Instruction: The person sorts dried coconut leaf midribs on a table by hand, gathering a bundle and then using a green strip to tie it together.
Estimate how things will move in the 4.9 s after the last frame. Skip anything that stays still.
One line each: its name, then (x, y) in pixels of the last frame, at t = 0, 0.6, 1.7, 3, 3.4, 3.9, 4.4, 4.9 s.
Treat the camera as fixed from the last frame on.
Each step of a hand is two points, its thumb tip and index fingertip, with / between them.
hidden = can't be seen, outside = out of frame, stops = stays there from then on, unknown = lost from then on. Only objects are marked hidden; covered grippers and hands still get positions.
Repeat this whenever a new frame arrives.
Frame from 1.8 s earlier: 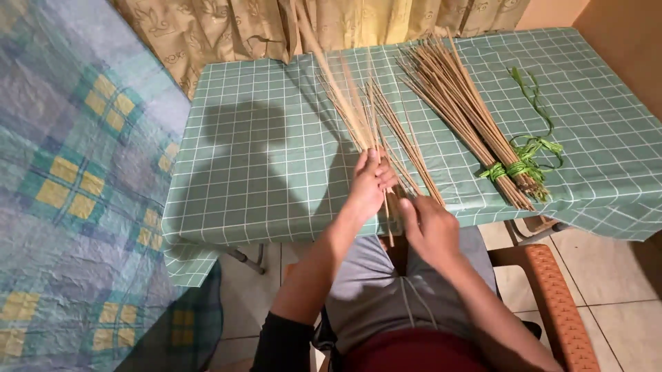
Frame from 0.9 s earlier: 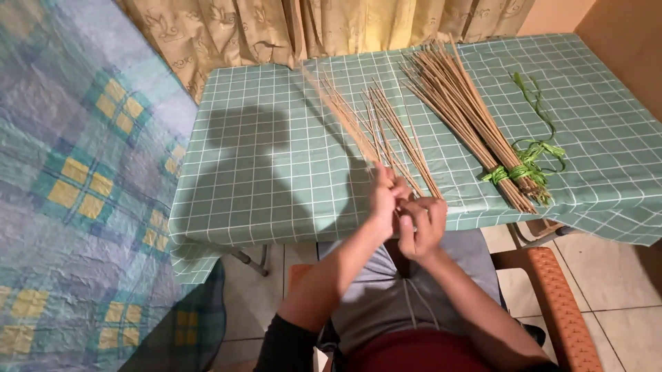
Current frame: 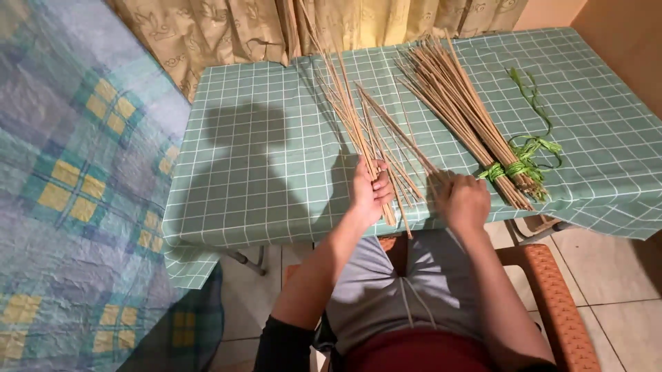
bundle of dried coconut midribs: (350, 119) (350, 113) (354, 106) (342, 98) (325, 112) (333, 115) (343, 107) (345, 114)
loose dried coconut midribs: (405, 141) (392, 156) (392, 156) (392, 156) (392, 156) (392, 156) (390, 164) (394, 153)
left hand: (362, 156)/(384, 167) (370, 152)/(384, 163) (360, 153)/(381, 172) (367, 154)/(383, 166) (365, 152)/(374, 163) (347, 149)/(365, 162) (350, 152)/(376, 168) (349, 154)/(374, 169)
right hand: (448, 186)/(451, 189) (425, 197)/(421, 196) (384, 223)/(398, 217) (391, 199)/(387, 189) (379, 204)/(386, 192) (384, 234)/(390, 206) (415, 189)/(436, 181) (429, 191)/(433, 189)

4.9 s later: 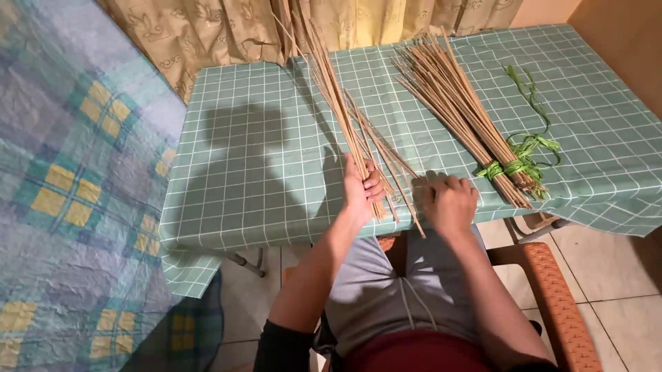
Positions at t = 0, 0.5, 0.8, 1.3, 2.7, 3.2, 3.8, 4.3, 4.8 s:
bundle of dried coconut midribs: (341, 114) (336, 113) (330, 110) (335, 107) (337, 104) (311, 102) (318, 106) (348, 107) (355, 107)
loose dried coconut midribs: (391, 153) (401, 145) (430, 126) (432, 119) hidden hidden hidden hidden hidden
small bunch of dried coconut midribs: hidden hidden (387, 157) (387, 157) (387, 157) (370, 138) (382, 129) (411, 104) hidden
left hand: (346, 154)/(371, 169) (343, 154)/(368, 169) (340, 153)/(365, 167) (364, 150)/(372, 164) (339, 154)/(369, 171) (323, 149)/(349, 166) (330, 150)/(354, 168) (341, 149)/(367, 171) (393, 154)/(374, 164)
right hand: (427, 190)/(431, 188) (443, 200)/(452, 182) (464, 192)/(467, 175) (453, 174)/(449, 175) (382, 214)/(397, 197) (397, 179)/(403, 154) (410, 177)/(421, 165) (431, 167)/(434, 145) (387, 191)/(381, 172)

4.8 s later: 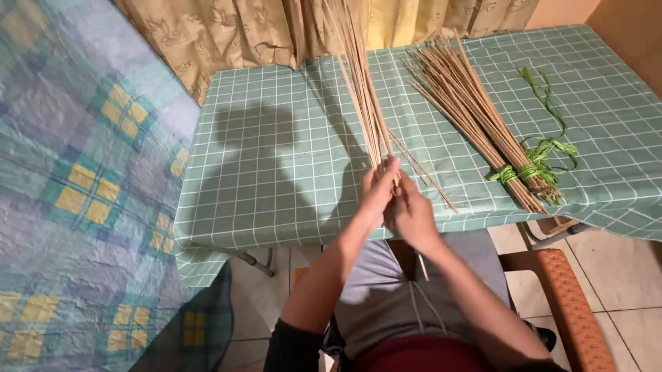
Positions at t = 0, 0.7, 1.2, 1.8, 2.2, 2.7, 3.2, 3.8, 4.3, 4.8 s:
bundle of dried coconut midribs: (368, 109) (354, 108) (322, 128) (336, 125) (350, 119) (365, 111) (342, 106) (345, 104) (360, 102) (365, 103)
single dried coconut midrib: (414, 161) (414, 161) (414, 161) (414, 161) (414, 161) (414, 161) (395, 141) (432, 97) (390, 123) (384, 132)
left hand: (406, 156)/(386, 166) (393, 160)/(407, 180) (357, 147)/(367, 175) (375, 152)/(388, 186) (392, 161)/(401, 197) (402, 166)/(412, 203) (383, 157)/(382, 184) (387, 161)/(382, 180) (397, 160)/(401, 177) (395, 163)/(402, 172)
right hand: (399, 193)/(393, 174) (399, 196)/(401, 177) (461, 231)/(432, 216) (465, 219)/(440, 199) (438, 203)/(423, 193) (440, 201)/(425, 192) (431, 177)/(437, 178) (449, 164)/(448, 164) (411, 187)/(405, 190) (404, 193)/(399, 196)

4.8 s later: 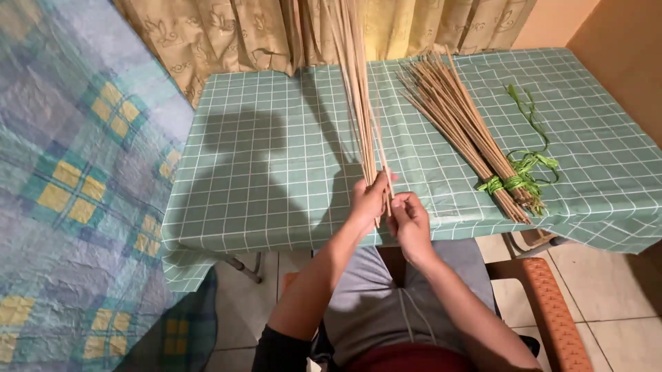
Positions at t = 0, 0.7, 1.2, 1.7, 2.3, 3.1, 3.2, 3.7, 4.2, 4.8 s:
bundle of dried coconut midribs: (360, 112) (375, 124) (397, 130) (427, 127) (445, 118) (435, 119) (440, 116) (420, 123) (402, 121) (369, 116)
green tying strip: (545, 145) (545, 145) (545, 145) (545, 145) (545, 145) (545, 145) (545, 145) (545, 145) (542, 140) (487, 116)
single dried coconut midrib: (380, 139) (445, 125) (417, 126) hidden hidden hidden hidden hidden hidden hidden
left hand: (387, 171)/(394, 180) (401, 181)/(405, 185) (410, 186)/(407, 191) (416, 191)/(412, 210) (442, 230)/(413, 223) (411, 189)/(416, 220) (412, 188)/(418, 219) (398, 183)/(408, 212) (386, 177)/(398, 203) (379, 166)/(387, 190)
right hand: (396, 200)/(391, 204) (425, 185)/(425, 184) (411, 188)/(409, 188) (427, 177)/(421, 168) (414, 145)/(415, 139) (412, 141)/(410, 136) (411, 142)/(412, 136) (519, 93)/(514, 92) (534, 155)/(535, 154) (485, 118)/(483, 108)

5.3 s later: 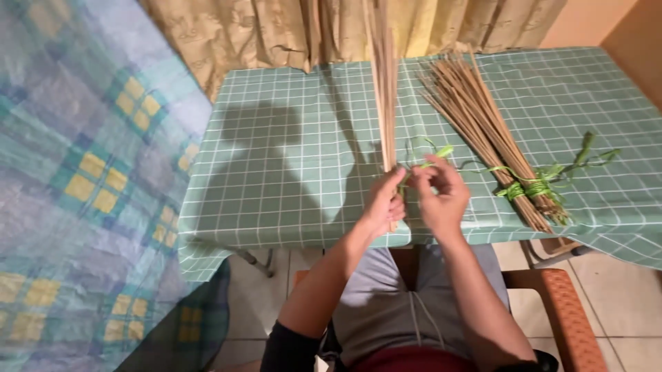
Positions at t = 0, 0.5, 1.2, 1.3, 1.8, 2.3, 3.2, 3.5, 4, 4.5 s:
bundle of dried coconut midribs: (386, 114) (355, 112) (350, 112) (355, 112) (308, 167) (312, 177) (323, 176) (325, 176) (318, 178) (299, 189)
green tying strip: (455, 165) (427, 169) (448, 175) (452, 176) (460, 173) (466, 172) (469, 177) (447, 171) (446, 174) (402, 189)
left hand: (403, 169)/(410, 181) (393, 162)/(385, 195) (394, 162)/(395, 198) (398, 166)/(403, 198) (410, 176)/(412, 183) (410, 175)/(410, 180) (407, 178)/(417, 177) (406, 173)/(413, 173) (395, 166)/(406, 172) (380, 161)/(389, 165)
right hand: (417, 170)/(426, 156) (395, 192)/(389, 193) (387, 222)/(414, 198) (391, 217)/(413, 197) (413, 204)/(428, 191) (422, 199)/(438, 190) (497, 164)/(479, 157) (428, 190)/(424, 163) (427, 184)/(423, 171) (404, 196)/(394, 188)

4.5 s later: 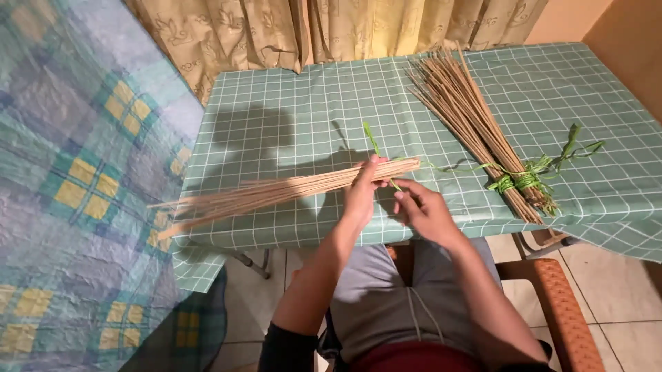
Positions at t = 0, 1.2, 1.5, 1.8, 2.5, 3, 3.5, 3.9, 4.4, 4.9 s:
bundle of dried coconut midribs: (295, 188) (309, 171) (313, 178) (299, 174) (327, 179) (330, 166) (336, 166) (333, 166) (312, 176) (306, 178)
green tying strip: (398, 184) (430, 176) (428, 178) (420, 169) (426, 197) (429, 185) (443, 175) (453, 198) (435, 192) (422, 192)
left hand: (375, 158)/(384, 162) (417, 181)/(420, 179) (419, 176)/(423, 176) (411, 161)/(410, 157) (414, 193)/(416, 202) (421, 181)/(424, 184) (432, 172)/(435, 173) (449, 196)/(445, 198) (422, 184)/(426, 187) (409, 183)/(411, 182)
right hand: (400, 192)/(390, 185) (448, 163)/(433, 161) (435, 170)/(422, 163) (434, 202)/(427, 203) (457, 155)/(442, 155) (456, 159)/(446, 157) (455, 148)/(452, 145) (479, 180)/(474, 188) (479, 191)/(465, 187) (454, 199)/(459, 196)

